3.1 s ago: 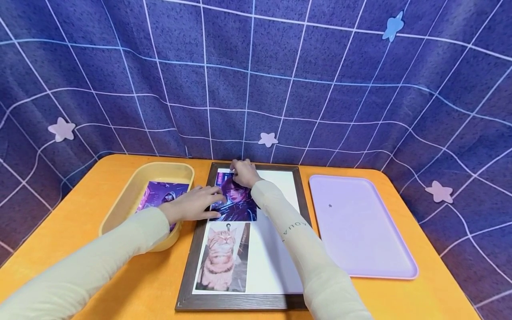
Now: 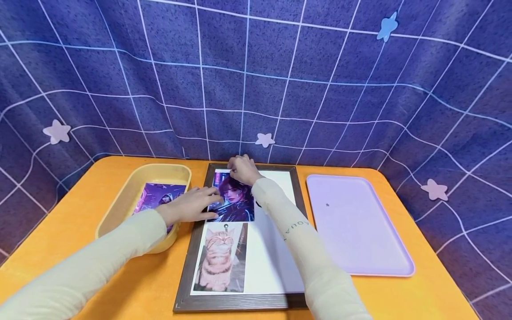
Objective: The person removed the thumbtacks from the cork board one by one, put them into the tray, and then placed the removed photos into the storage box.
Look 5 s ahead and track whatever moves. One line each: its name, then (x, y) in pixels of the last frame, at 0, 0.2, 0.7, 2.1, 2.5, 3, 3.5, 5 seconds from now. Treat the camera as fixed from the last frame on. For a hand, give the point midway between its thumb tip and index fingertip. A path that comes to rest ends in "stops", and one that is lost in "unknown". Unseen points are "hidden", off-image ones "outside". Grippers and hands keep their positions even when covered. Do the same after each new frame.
small metal thumbtack: (231, 171) (234, 171) (246, 170) (297, 178) (313, 182) (319, 185) (323, 190) hidden
right hand: (225, 170) (228, 169) (239, 169) (291, 177) (307, 180) (315, 185) (317, 188) (303, 179)

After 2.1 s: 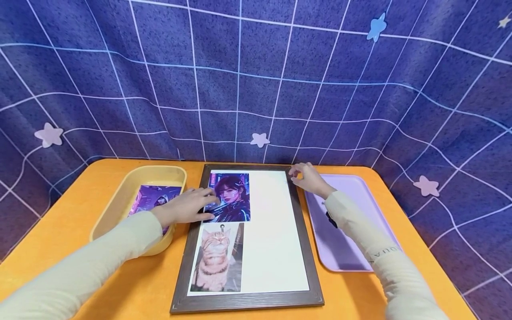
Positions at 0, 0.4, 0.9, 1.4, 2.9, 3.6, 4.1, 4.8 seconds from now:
small metal thumbtack: (292, 177) (308, 181) (313, 184) (318, 189) hidden hidden (320, 191) (320, 191)
right hand: (286, 177) (302, 179) (310, 184) (312, 187) (297, 178) (269, 179) (255, 179) (243, 175)

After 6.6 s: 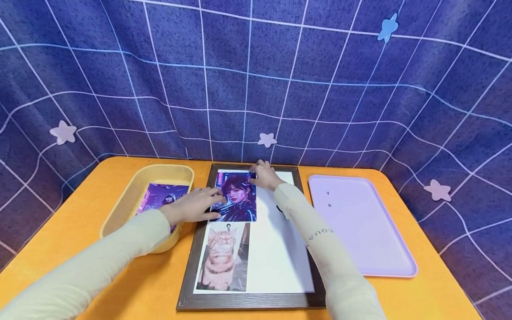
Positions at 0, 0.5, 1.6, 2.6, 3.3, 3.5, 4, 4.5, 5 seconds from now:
purple woman portrait photo: (236, 196) (236, 196) (236, 196) (235, 196) (234, 195) (234, 195) (233, 194) (233, 191) (235, 184)
left hand: (218, 211) (218, 211) (191, 196) (131, 195) (118, 196) (120, 197) (115, 197) stops
right hand: (243, 177) (243, 176) (244, 176) (244, 174) (244, 172) (244, 171) (243, 168) (243, 165) (246, 157)

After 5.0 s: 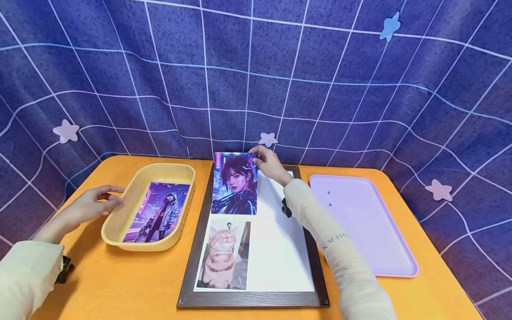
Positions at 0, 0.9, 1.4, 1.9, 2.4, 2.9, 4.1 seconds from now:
purple woman portrait photo: (235, 183) (227, 170) (202, 178) (174, 185) (158, 189) (154, 203) (156, 210)
right hand: (247, 157) (239, 143) (216, 148) (191, 154) (177, 158) (168, 170) (169, 179)

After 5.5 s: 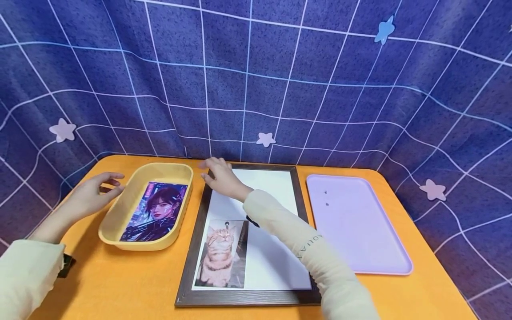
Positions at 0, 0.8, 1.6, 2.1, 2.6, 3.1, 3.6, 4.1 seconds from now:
left hand: (118, 182) (163, 191) (197, 218) (205, 237) (207, 249) (210, 252) stops
right hand: (195, 172) (218, 188) (221, 213) (220, 222) stops

